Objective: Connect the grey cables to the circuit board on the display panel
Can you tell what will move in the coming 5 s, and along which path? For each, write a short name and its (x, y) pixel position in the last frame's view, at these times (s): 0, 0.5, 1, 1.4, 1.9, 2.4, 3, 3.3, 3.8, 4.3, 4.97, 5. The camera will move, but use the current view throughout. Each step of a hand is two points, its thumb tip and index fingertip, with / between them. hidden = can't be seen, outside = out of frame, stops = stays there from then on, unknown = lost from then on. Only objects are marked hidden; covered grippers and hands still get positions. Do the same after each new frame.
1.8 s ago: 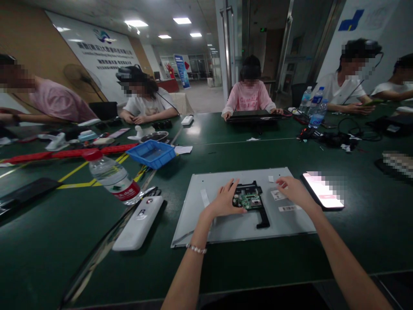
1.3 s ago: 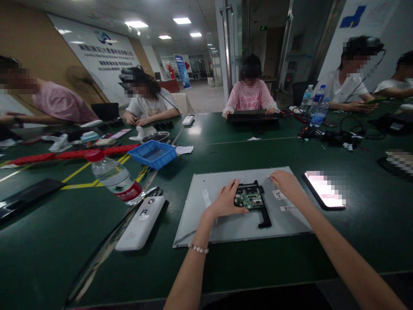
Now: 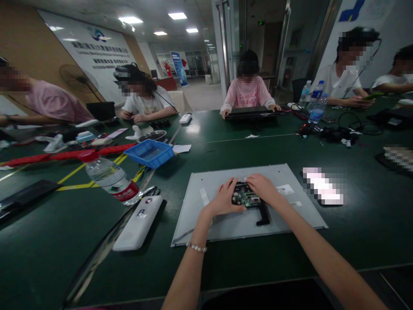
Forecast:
left hand: (245, 211)/(238, 178) (252, 200)/(246, 177) (258, 194)/(253, 180) (259, 195)/(253, 179) (261, 196)/(259, 183) (262, 199)/(263, 188) (265, 207)/(267, 194) (265, 208)/(268, 198) stops
right hand: (249, 183)/(245, 183) (252, 183)/(249, 179) (277, 189)/(271, 186) (278, 189)/(273, 183) (279, 190)/(277, 189) (280, 188)/(275, 183) (282, 194)/(276, 190) (281, 194)/(279, 194) (278, 194)/(276, 189) (282, 199)/(280, 197) (281, 200)/(280, 196) (282, 202)/(280, 197)

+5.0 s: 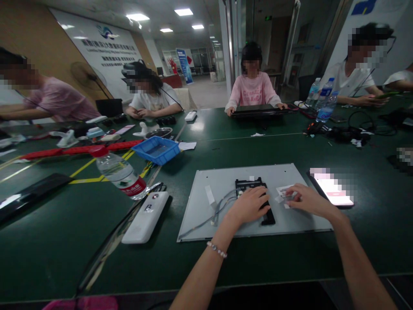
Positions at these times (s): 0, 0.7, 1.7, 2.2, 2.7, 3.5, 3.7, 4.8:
grey cable bundle: (212, 217) (212, 217) (212, 217) (212, 217) (212, 217) (212, 217) (212, 217) (226, 202)
long white tape strip: (210, 195) (210, 195) (210, 195) (210, 195) (210, 195) (213, 189) (214, 193) (219, 202)
left hand: (269, 207)/(272, 199) (270, 207)/(271, 199) (270, 208)/(272, 199) (271, 208)/(272, 198) (260, 197)/(261, 183) (213, 192)/(216, 185) (212, 192)/(216, 188) (218, 205)/(223, 197)
right hand: (288, 202)/(286, 197) (286, 204)/(278, 191) (285, 216)/(278, 201) (287, 198)/(281, 192) (290, 198)/(282, 193) (289, 200)/(281, 193) (281, 201)/(272, 194) (229, 215)/(228, 216)

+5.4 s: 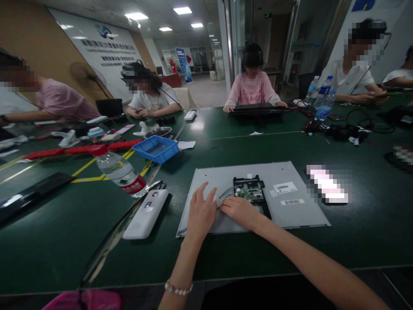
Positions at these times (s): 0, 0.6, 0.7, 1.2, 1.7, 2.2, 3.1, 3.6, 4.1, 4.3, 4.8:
grey cable bundle: (223, 198) (224, 197) (224, 196) (224, 196) (225, 196) (225, 197) (226, 196) (226, 196) (227, 196) (228, 195) (193, 223)
left hand: (215, 202)/(217, 189) (215, 214)/(218, 205) (214, 213)/(217, 201) (214, 215)/(221, 200) (216, 215)/(222, 201) (220, 206)/(218, 196) (221, 206)/(220, 195) (222, 206)/(221, 195) (226, 207)/(221, 195) (228, 207)/(225, 195) (206, 187)/(209, 176)
right hand: (225, 211)/(224, 212) (225, 211)/(223, 210) (225, 211)/(223, 211) (226, 211)/(224, 211) (225, 221)/(222, 213) (229, 231)/(223, 210) (239, 182)/(234, 176) (244, 181)/(239, 180) (249, 179)/(247, 180) stops

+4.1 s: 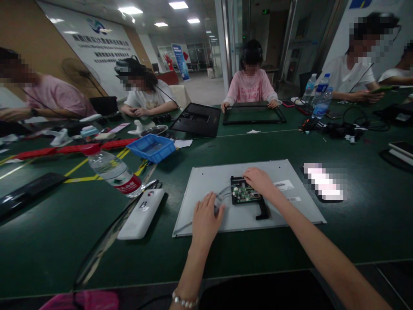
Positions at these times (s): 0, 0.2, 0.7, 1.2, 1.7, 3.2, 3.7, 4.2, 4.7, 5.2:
grey cable bundle: (223, 195) (224, 195) (187, 223) stops
long white tape strip: (217, 208) (219, 204) (214, 198) (208, 192) (202, 185) stops
left hand: (223, 206)/(218, 194) (224, 206)/(221, 194) (202, 187)/(205, 176) (224, 182)/(225, 170) (235, 178)/(237, 180) (232, 178)/(235, 178) (233, 178)/(235, 178) (233, 178)/(236, 178) (234, 177)/(237, 178) (232, 181)/(233, 169)
right hand: (246, 177)/(244, 179) (246, 177)/(244, 179) (246, 176)/(244, 177) (249, 175)/(245, 172) (250, 176)/(247, 176) (279, 184)/(277, 174) (282, 182)/(279, 176) (283, 181)/(280, 179) (281, 181)/(278, 181) (280, 182)/(276, 182)

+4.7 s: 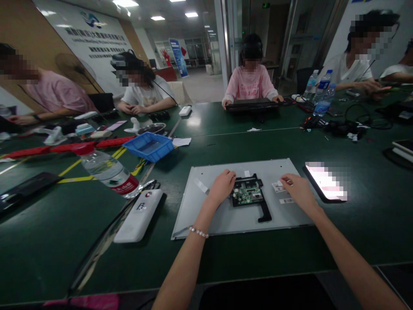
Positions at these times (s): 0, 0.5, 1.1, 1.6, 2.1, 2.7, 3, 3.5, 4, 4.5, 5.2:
translucent tape strip: (277, 186) (277, 186) (276, 185) (266, 190) (267, 187) hidden hidden hidden hidden hidden hidden
left hand: (235, 177)/(237, 178) (233, 181)/(234, 169) (251, 194)/(252, 180) (257, 197)/(260, 183) (262, 203)/(266, 196) (262, 203)/(267, 191) (262, 203)/(266, 193) (263, 203)/(265, 195) (240, 184)/(240, 169) (243, 186)/(246, 178) (244, 181)/(249, 174)
right hand: (283, 181)/(280, 181) (282, 182)/(278, 182) (280, 182)/(277, 179) (267, 189)/(265, 187) (270, 185)/(268, 184) (266, 188)/(263, 187) (267, 190)/(263, 189) stops

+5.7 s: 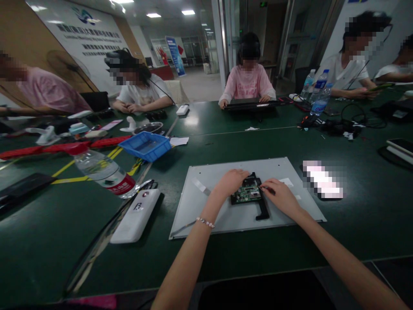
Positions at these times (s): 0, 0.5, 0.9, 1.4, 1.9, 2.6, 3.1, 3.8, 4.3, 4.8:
grey cable bundle: (186, 226) (186, 226) (186, 226) (186, 226) (186, 226) (214, 204) (215, 203) (213, 207) (211, 208) (201, 219)
left hand: (243, 180)/(251, 175) (250, 177)/(248, 175) (248, 173)/(246, 175) (248, 174)/(248, 173) (247, 174)/(249, 174) (246, 169)/(245, 170) (246, 173)/(246, 175) (243, 175)/(246, 175) stops
right hand: (265, 189)/(260, 189) (265, 189)/(260, 189) (266, 189)/(260, 189) (264, 190)/(256, 181) (254, 179)/(248, 175) stops

